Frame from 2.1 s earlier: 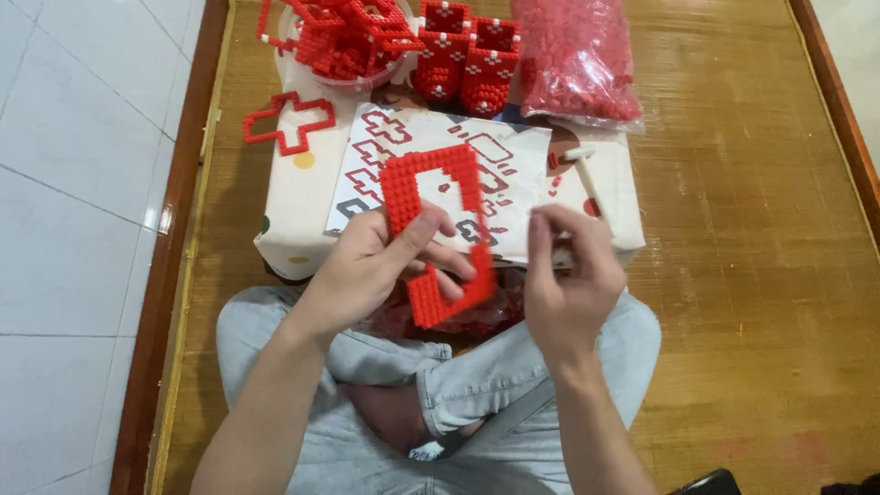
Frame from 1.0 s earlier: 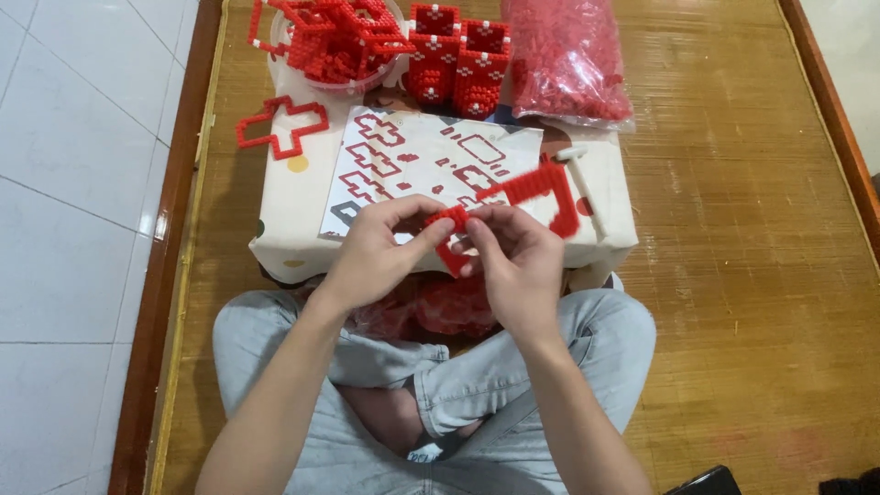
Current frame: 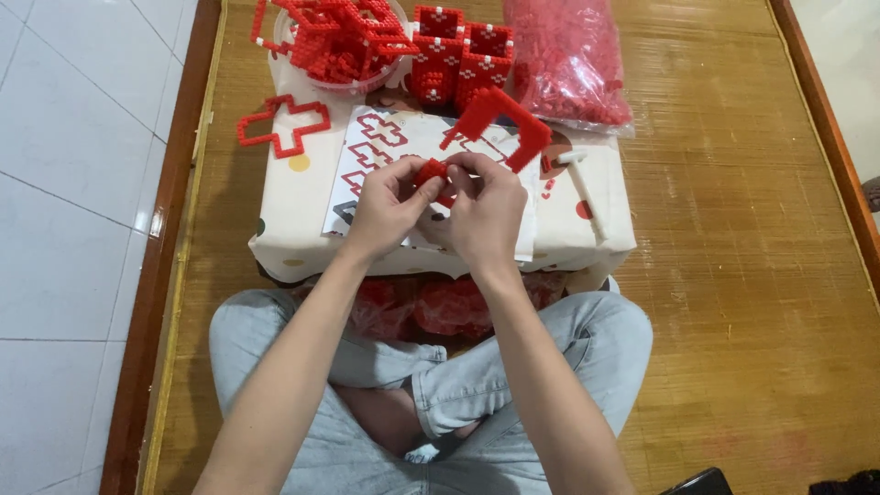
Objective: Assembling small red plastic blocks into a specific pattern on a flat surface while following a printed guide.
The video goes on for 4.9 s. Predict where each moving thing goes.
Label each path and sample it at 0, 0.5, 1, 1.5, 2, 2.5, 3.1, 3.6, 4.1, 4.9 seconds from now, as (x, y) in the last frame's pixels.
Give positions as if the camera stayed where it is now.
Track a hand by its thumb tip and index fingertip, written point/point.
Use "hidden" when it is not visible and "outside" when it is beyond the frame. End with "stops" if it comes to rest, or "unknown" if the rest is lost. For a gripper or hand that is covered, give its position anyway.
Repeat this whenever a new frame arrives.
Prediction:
red rectangular block frame: (483, 148) (476, 156) (477, 160) (477, 158) (471, 159) (469, 151) (473, 156) stops
left hand: (447, 182)/(451, 171) (435, 180)/(439, 167) (433, 183)/(438, 174) (441, 183)/(445, 176) (431, 183)/(436, 183) (432, 175)/(441, 181) (428, 172)/(438, 180) (429, 175)/(437, 181) (426, 172)/(433, 181) (410, 153)/(431, 174)
right hand: (456, 170)/(448, 161) (437, 179)/(439, 161) (438, 181)/(441, 167) (442, 176)/(437, 166) (441, 179)/(436, 171) (444, 174)/(436, 166) (442, 175)/(439, 166) (439, 173)/(438, 167) (438, 170)/(435, 164) (478, 178)/(475, 168)

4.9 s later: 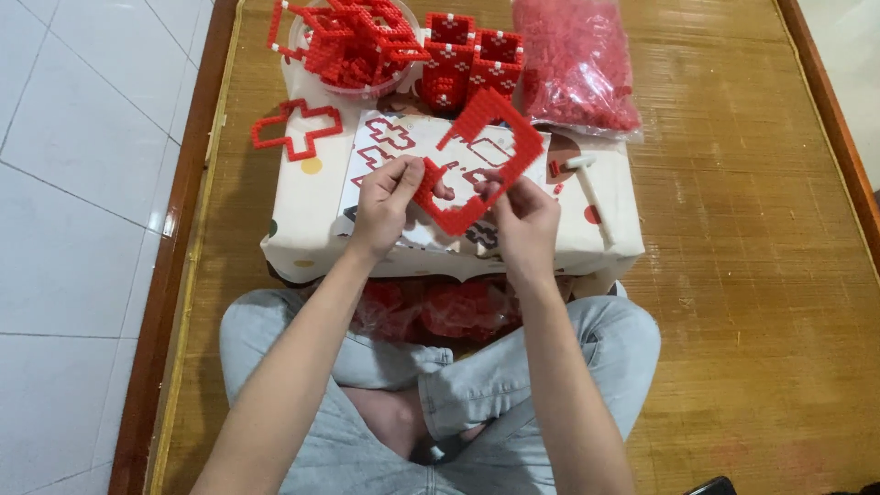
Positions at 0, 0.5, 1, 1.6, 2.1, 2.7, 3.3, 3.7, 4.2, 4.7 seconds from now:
red rectangular block frame: (477, 162) (478, 172) (480, 173) (442, 113) (445, 132) (437, 137) (450, 141) (458, 152) (458, 152) (442, 128)
left hand: (421, 157)/(441, 177) (439, 173)/(449, 186) (439, 179)/(449, 187) (452, 183)/(442, 164) (457, 194)/(450, 170) (452, 186)/(455, 172) (447, 185)/(451, 190) (443, 193)/(450, 201) (442, 200)/(448, 201) (449, 192)/(455, 187)
right hand: (488, 182)/(484, 172) (475, 176)/(459, 169) (479, 175)/(460, 169) (472, 182)/(475, 167) (450, 175)/(446, 161) (434, 179)/(439, 165) (433, 181)/(440, 170) (440, 185)/(440, 179) (445, 187)/(442, 182) (447, 185)/(445, 157)

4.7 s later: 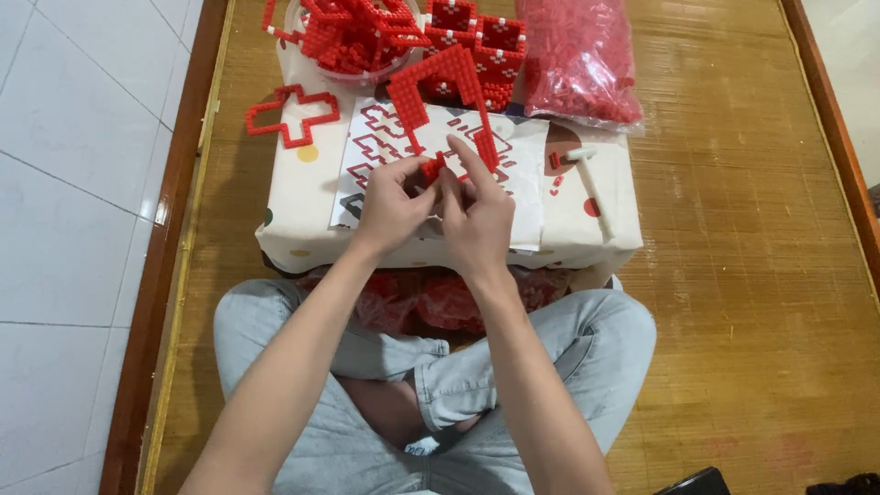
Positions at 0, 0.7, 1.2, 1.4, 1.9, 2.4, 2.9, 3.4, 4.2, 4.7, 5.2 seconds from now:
red rectangular block frame: (443, 117) (487, 139) (483, 176) (482, 184) (480, 185) (478, 184) (478, 186) (468, 202) (466, 205) (469, 208) (489, 128)
left hand: (449, 182)/(454, 178) (449, 172)/(455, 172) (445, 166)/(455, 179) (448, 169)/(454, 182) (452, 175)/(448, 187) (452, 174)/(448, 185) (420, 150)/(434, 186) (416, 148)/(431, 187) (420, 151)/(430, 191) (430, 152)/(439, 190) (458, 179)/(459, 172)
right hand: (447, 175)/(445, 147) (461, 171)/(450, 157) (464, 172)/(457, 169) (464, 171)/(458, 174) (455, 169)/(450, 176) (459, 167)/(454, 175) (464, 177)/(456, 174) (459, 191)/(454, 182) (468, 192)/(468, 176) (447, 196)/(454, 172) (467, 175)/(478, 144)

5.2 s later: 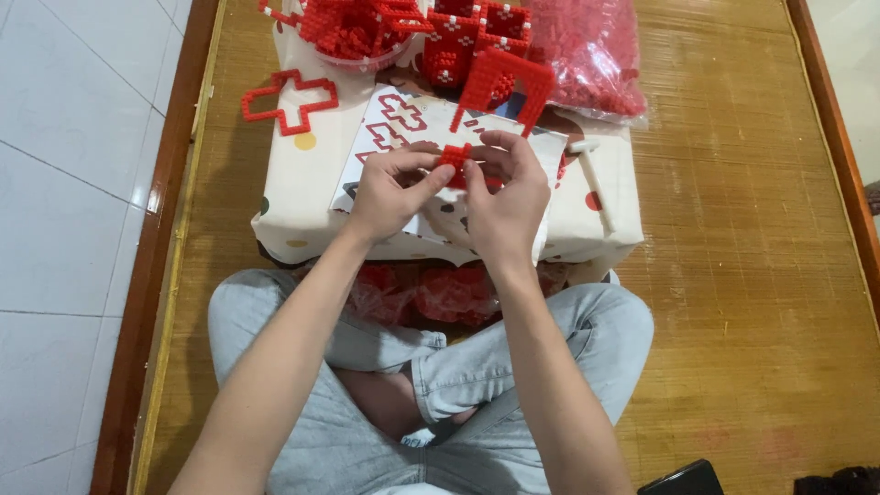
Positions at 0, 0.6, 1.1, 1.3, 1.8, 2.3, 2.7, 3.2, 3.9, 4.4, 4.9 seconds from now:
red rectangular block frame: (492, 117) (466, 110) (469, 118) (463, 119) (472, 128) (470, 127) (463, 117) (480, 125) (484, 135) stops
left hand: (460, 169)/(461, 162) (451, 169)/(454, 149) (452, 173)/(457, 162) (451, 170)/(456, 162) (447, 181)/(450, 175) (449, 182)/(450, 174) (446, 176)/(457, 166) (450, 174)/(460, 169) (457, 175)/(460, 179) stops
right hand: (469, 166)/(482, 134) (450, 167)/(455, 145) (449, 162)/(452, 153) (444, 163)/(447, 153) (456, 164)/(452, 163) (455, 161)/(449, 163) (454, 157)/(448, 157) (461, 154)/(455, 156) (460, 160)/(456, 164) stops

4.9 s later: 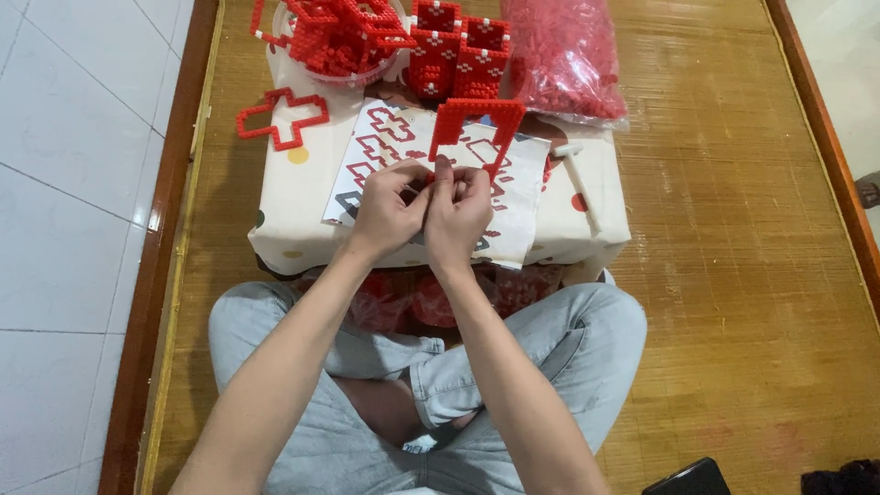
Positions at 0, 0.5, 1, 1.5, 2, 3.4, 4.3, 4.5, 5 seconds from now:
red rectangular block frame: (473, 144) (465, 130) (473, 136) (480, 139) (461, 128) (426, 97) (436, 82) (449, 99) (455, 112)
tiny red block: hidden hidden hidden hidden hidden (547, 168) (496, 171) (500, 163) (450, 148)
left hand: (438, 184)/(447, 183) (442, 176)/(450, 177) (441, 175)/(451, 175) (445, 177)/(453, 179) (436, 169)/(442, 169) (399, 137)/(412, 131) (415, 133)/(416, 115) (420, 139)/(420, 121) (421, 149)/(426, 138)
right hand: (446, 163)/(448, 175) (444, 173)/(448, 168) (446, 174)/(448, 168) (451, 174)/(454, 178) (456, 171)/(461, 181) (547, 178)/(551, 169) (496, 177)/(501, 169) (500, 172)/(505, 163) (454, 152)/(454, 137)

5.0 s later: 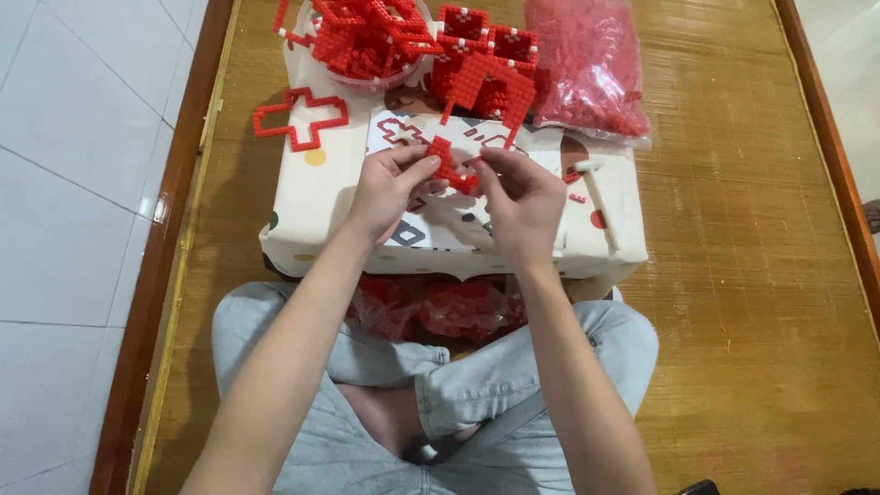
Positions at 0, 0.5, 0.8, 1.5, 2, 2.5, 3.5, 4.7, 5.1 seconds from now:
red rectangular block frame: (480, 124) (487, 130) (488, 134) (485, 156) (487, 156) (494, 151) (499, 151) (491, 154) (492, 154)
left hand: (443, 159)/(447, 148) (441, 158)/(445, 148) (442, 159)/(447, 148) (454, 163)/(455, 159) (455, 165)/(459, 160) stops
right hand: (478, 165)/(479, 150) (464, 166)/(467, 149) (466, 163)/(468, 148) (464, 163)/(467, 153) (465, 164)/(467, 153) (463, 165)/(465, 151) (469, 169)/(467, 155) (461, 168)/(462, 158) (461, 170)/(462, 160)

